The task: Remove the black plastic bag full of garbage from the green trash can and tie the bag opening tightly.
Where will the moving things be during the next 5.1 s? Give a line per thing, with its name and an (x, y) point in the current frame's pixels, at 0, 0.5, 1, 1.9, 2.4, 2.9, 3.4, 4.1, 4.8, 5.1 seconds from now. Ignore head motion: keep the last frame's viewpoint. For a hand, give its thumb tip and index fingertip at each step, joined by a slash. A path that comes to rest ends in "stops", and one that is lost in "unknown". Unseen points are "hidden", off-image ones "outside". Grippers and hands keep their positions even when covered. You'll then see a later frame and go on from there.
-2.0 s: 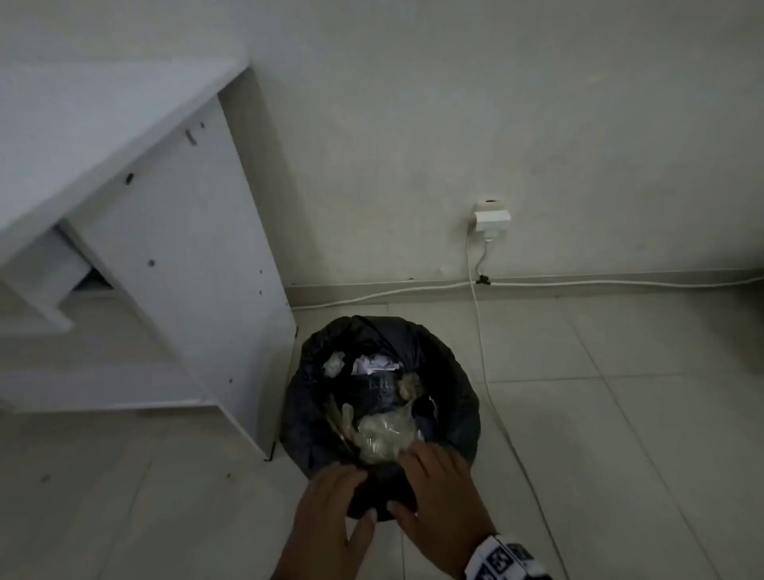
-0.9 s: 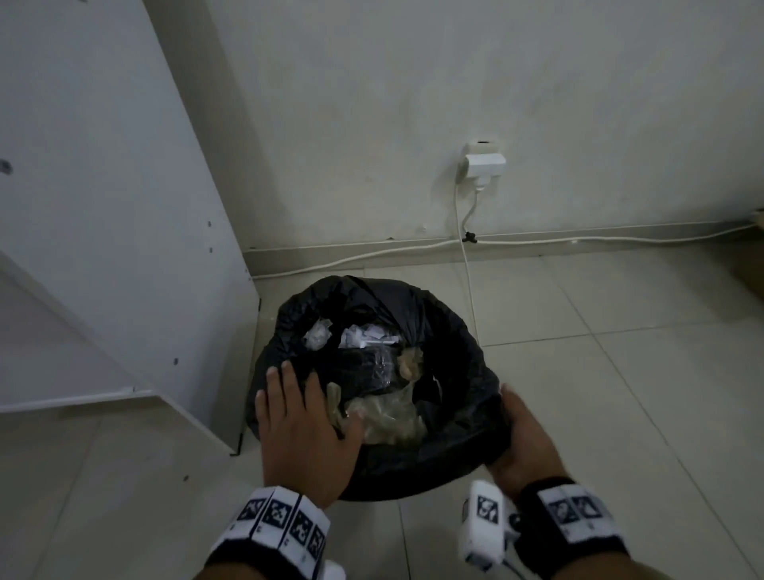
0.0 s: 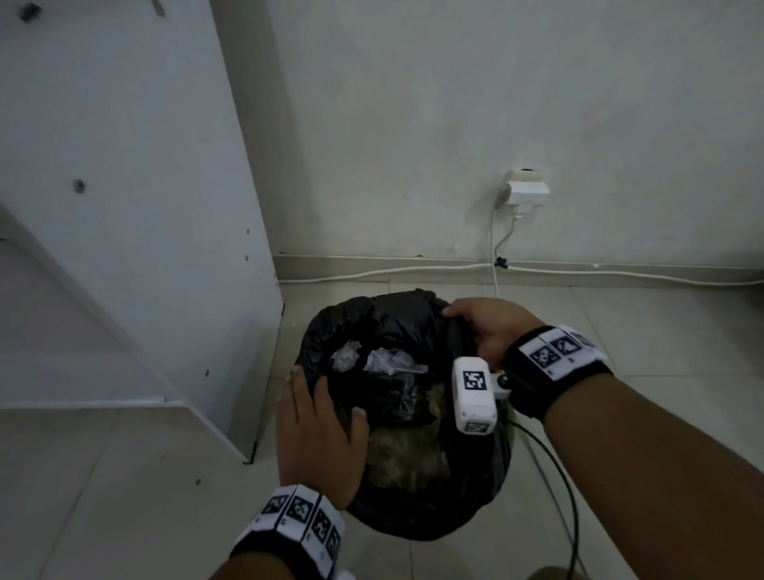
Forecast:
black plastic garbage bag with red drawstring: (401, 413) (378, 423) (436, 473) (457, 493) (434, 462) (413, 479) (418, 414) (441, 472) (429, 437) (467, 471)
left hand: (358, 410)/(321, 385) (326, 377)/(314, 354) (379, 385)/(362, 397) (426, 391)/(422, 408) (301, 398)/(306, 423) (335, 442)/(341, 446) (283, 325)/(295, 352) (426, 396)/(425, 372) (305, 356)/(322, 357) (454, 453)/(433, 309)
right hand: (440, 319)/(433, 327) (361, 417)/(386, 420) (543, 440)/(562, 454) (490, 405)/(480, 324) (531, 323)/(533, 329) (402, 312)/(384, 316) (318, 462)/(364, 395) (501, 367)/(465, 338) (545, 404)/(532, 393) (570, 373)/(534, 352)

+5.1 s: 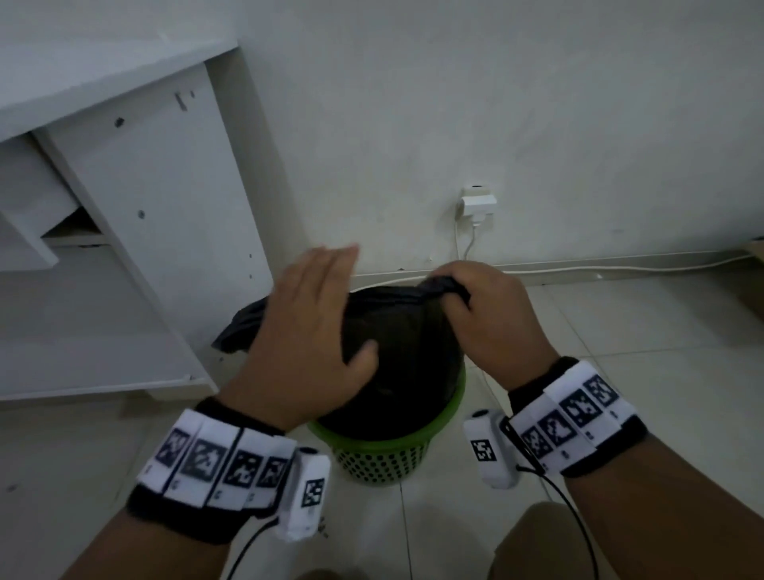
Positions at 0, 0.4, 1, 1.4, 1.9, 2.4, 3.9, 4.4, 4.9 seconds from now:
black plastic garbage bag with red drawstring: (384, 356) (376, 370) (397, 358) (407, 359) (391, 375) (381, 384) (373, 391) (361, 396) (371, 396)
left hand: (370, 339)/(352, 257) (365, 316)/(352, 326) (423, 284)/(421, 300) (446, 277)/(432, 232) (440, 281)/(450, 301) (424, 320)/(417, 339) (420, 326)/(423, 337) (376, 368)/(363, 379) (385, 364)/(380, 377)
right hand: (446, 291)/(426, 283) (445, 323)/(445, 323) (438, 266)/(437, 261) (459, 230)/(453, 238) (487, 221)/(469, 230) (443, 257)/(431, 273) (433, 259)/(434, 276) (452, 364)/(458, 370) (490, 365)/(504, 365)

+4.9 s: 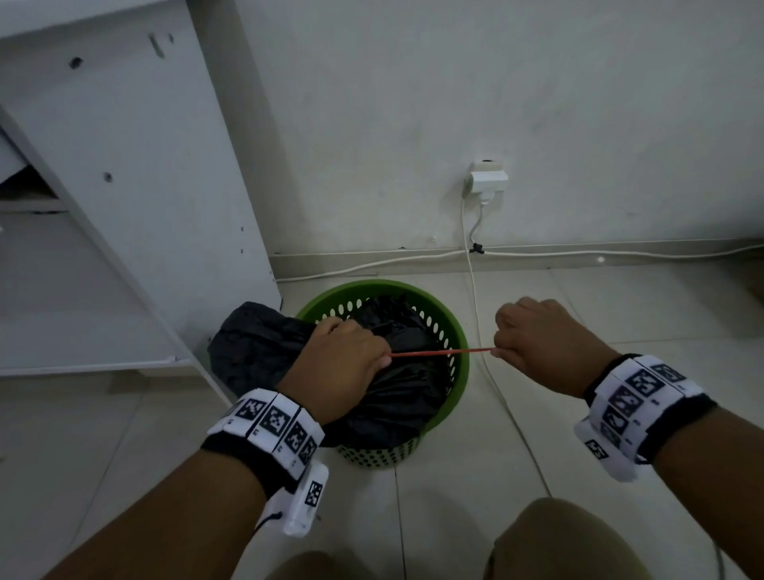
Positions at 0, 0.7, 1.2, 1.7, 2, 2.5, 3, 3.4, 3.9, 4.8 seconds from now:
black plastic garbage bag with red drawstring: (370, 385) (367, 376) (367, 371) (380, 375) (354, 381) (333, 364) (319, 380) (312, 373) (313, 377) (303, 371)
left hand: (386, 352)/(380, 365) (405, 360)/(391, 372) (409, 381)/(402, 373) (327, 355)/(332, 354) (334, 382)/(345, 364) (273, 339)/(267, 319) (241, 323)/(244, 313) (245, 313)/(269, 318) (243, 304)/(240, 296) (238, 298)/(260, 298)
right hand: (497, 355)/(513, 356) (412, 347)/(408, 368) (432, 368)/(443, 373) (434, 354)/(435, 340) (336, 386)/(329, 342) (297, 457)/(291, 415) (316, 310)/(304, 309) (313, 275)/(340, 312) (281, 286)/(277, 283) (269, 268)/(258, 282)

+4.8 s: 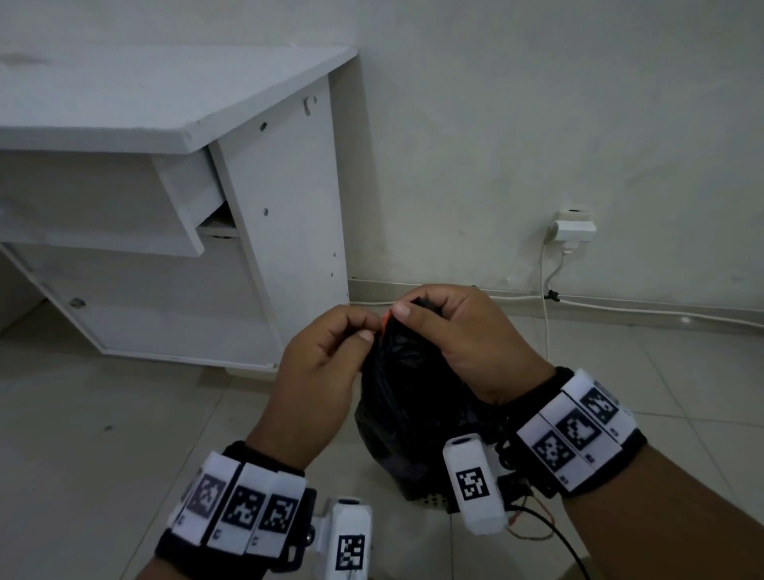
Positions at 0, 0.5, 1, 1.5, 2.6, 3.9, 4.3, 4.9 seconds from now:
black plastic garbage bag with red drawstring: (415, 404) (404, 414) (411, 419) (442, 431) (453, 425) (456, 425) (465, 425) (456, 424)
left hand: (366, 330)/(383, 332) (348, 296)/(363, 307) (287, 285)/(301, 289) (400, 376)/(400, 364) (365, 407)/(345, 426) (422, 373)/(413, 389) (419, 372)/(408, 393) (452, 351)/(466, 386)
right hand: (396, 307)/(385, 318) (337, 358)/(343, 320) (365, 369)/(342, 342) (415, 405)/(431, 416) (461, 425)/(464, 428) (464, 428)/(472, 352) (500, 396)/(524, 418) (449, 402)/(453, 415)

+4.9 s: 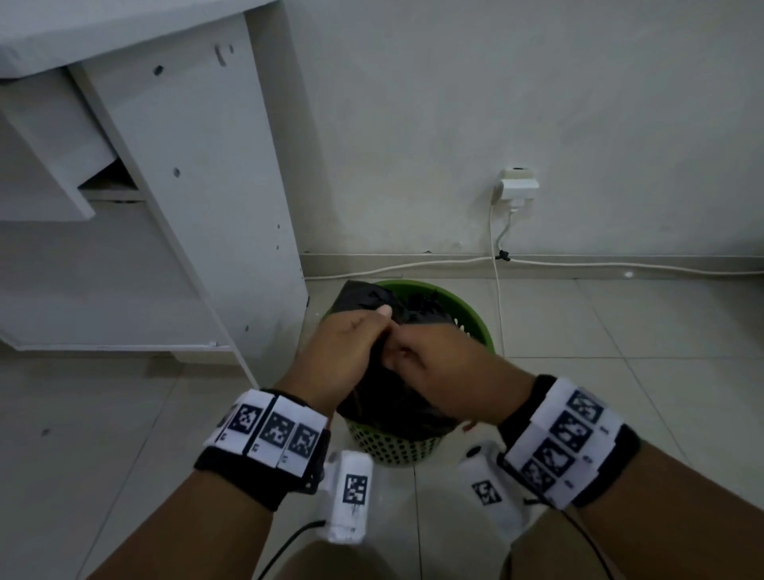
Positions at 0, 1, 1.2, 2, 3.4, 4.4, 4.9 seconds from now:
black plastic garbage bag with red drawstring: (394, 377) (410, 379) (395, 381) (394, 373) (399, 371) (394, 350) (393, 369)
left hand: (387, 305)/(404, 339) (393, 334)/(404, 338) (380, 320)/(392, 336) (392, 309)/(402, 319) (355, 361)/(331, 376) (366, 305)/(377, 317) (379, 342)/(395, 352)
right hand: (386, 356)/(391, 368) (398, 311)/(401, 321) (389, 344)/(399, 320) (407, 321)/(405, 318) (430, 331)/(460, 360) (385, 346)/(369, 352) (386, 316)/(369, 326)

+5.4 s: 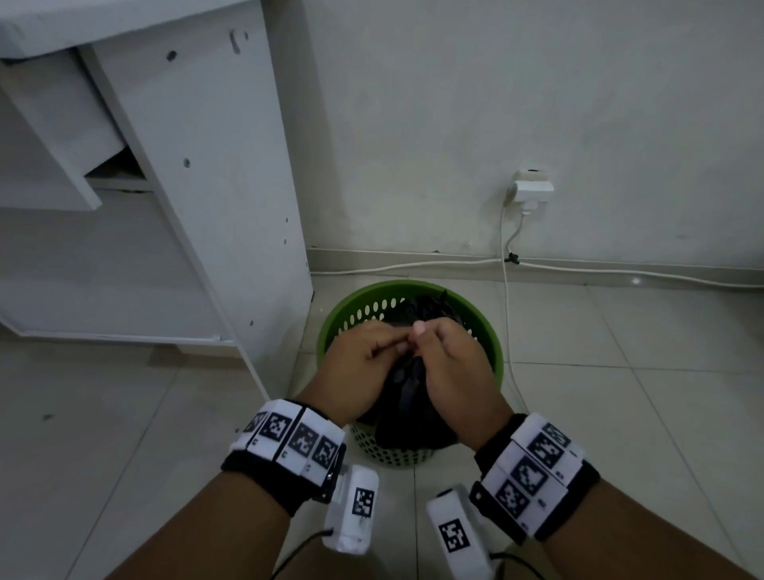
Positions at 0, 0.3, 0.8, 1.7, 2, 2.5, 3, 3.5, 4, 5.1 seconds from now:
black plastic garbage bag with red drawstring: (407, 377) (413, 374) (419, 377) (417, 366) (418, 366) (419, 366) (415, 361) (414, 362) (410, 366) (398, 363)
left hand: (404, 341)/(425, 334) (415, 360)/(429, 364) (436, 409)/(422, 325) (405, 335)/(415, 339) (407, 332)/(408, 360) (412, 342)/(411, 345) (410, 342)/(406, 376) (412, 381)/(408, 364) (395, 354)/(380, 375) (369, 353)/(359, 343)
right hand: (419, 324)/(409, 342) (430, 313)/(419, 343) (424, 343)/(431, 366) (421, 343)/(408, 338) (430, 325)/(429, 330) (428, 337)/(423, 356) (404, 373)/(420, 330) (427, 351)/(418, 356) (420, 375)/(417, 353) (382, 376)/(386, 367)

